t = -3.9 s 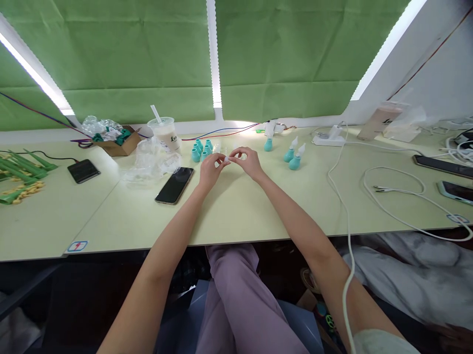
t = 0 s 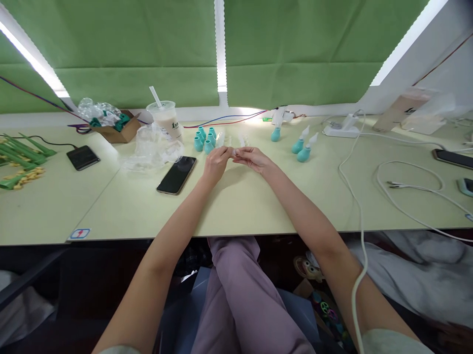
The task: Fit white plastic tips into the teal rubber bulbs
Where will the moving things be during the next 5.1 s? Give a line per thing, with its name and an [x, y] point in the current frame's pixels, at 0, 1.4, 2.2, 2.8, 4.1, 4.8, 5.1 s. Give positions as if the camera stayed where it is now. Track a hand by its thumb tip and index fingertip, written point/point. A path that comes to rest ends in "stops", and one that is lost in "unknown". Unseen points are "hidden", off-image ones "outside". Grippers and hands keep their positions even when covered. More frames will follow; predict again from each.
left hand: [232, 153]/[233, 156] [229, 150]/[233, 153] [230, 153]/[232, 157] [230, 146]/[231, 143] [230, 147]/[231, 142] [229, 151]/[231, 149] [231, 152]/[232, 153]
right hand: [233, 152]/[235, 152] [235, 151]/[234, 151] [234, 153]/[234, 152] [233, 144]/[234, 142] [234, 143]/[233, 144] [235, 150]/[236, 149] [234, 151]/[237, 151]

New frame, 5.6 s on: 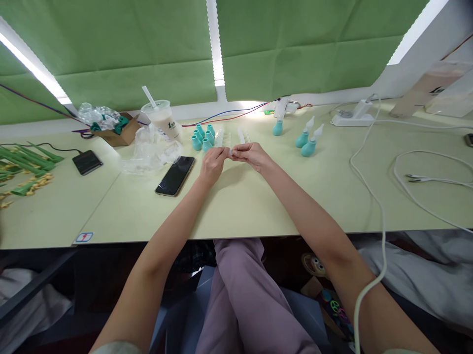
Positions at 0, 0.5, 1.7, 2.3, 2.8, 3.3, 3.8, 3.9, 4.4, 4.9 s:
left hand: [227, 153]/[230, 155] [228, 155]/[231, 157] [228, 150]/[230, 147] [226, 149]/[229, 148] [227, 149]/[228, 146] [225, 148]/[227, 144] [226, 147]/[227, 144] [225, 148]/[227, 145] [228, 150]/[227, 148] [227, 150]/[229, 149]
right hand: [228, 153]/[233, 152] [229, 156]/[233, 154] [228, 148]/[228, 147] [226, 148]/[227, 146] [225, 146]/[228, 145] [225, 145]/[224, 145] [225, 145]/[225, 144] [225, 144]/[224, 144] [226, 144]/[227, 148] [227, 149]/[228, 147]

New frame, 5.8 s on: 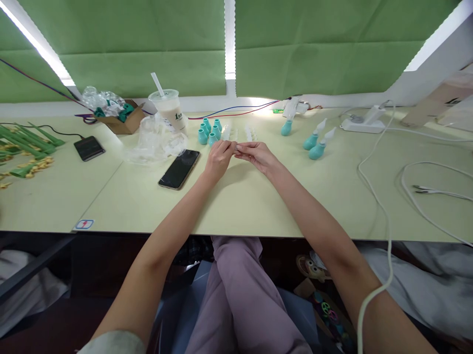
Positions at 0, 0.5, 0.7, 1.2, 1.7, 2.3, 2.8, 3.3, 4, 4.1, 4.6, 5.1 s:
small white plastic tip: [236, 148] [235, 141] [235, 140] [235, 142] [234, 141] [234, 139] [236, 141] [236, 144] [239, 147] stops
left hand: [236, 148]/[236, 150] [237, 145]/[237, 136] [237, 144]/[236, 137] [237, 143]/[237, 140] [237, 142]/[236, 137] [239, 142]/[235, 135] [241, 143]/[238, 139] [240, 145]/[238, 141] [241, 149]/[240, 146] stops

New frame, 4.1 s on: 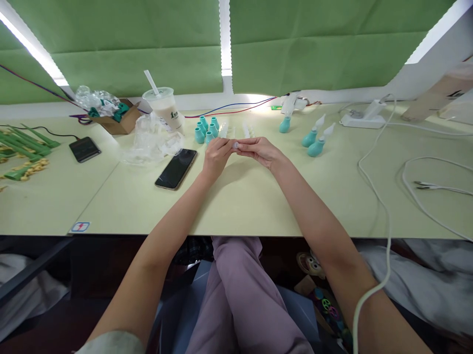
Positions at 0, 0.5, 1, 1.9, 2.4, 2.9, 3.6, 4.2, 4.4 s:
left hand: [237, 147]/[237, 144] [238, 147]/[237, 145] [237, 146]/[236, 148] [238, 145]/[238, 141] [237, 146]/[238, 139] [237, 146]/[239, 137] [238, 146]/[239, 140] [239, 146]/[237, 129] [239, 146]/[238, 130]
right hand: [236, 148]/[236, 142] [237, 149]/[237, 145] [235, 149]/[236, 147] [239, 145]/[237, 142] [239, 145]/[236, 142] [239, 144]/[237, 142] [238, 145]/[237, 143] [236, 138]/[238, 135] [239, 139]/[239, 138]

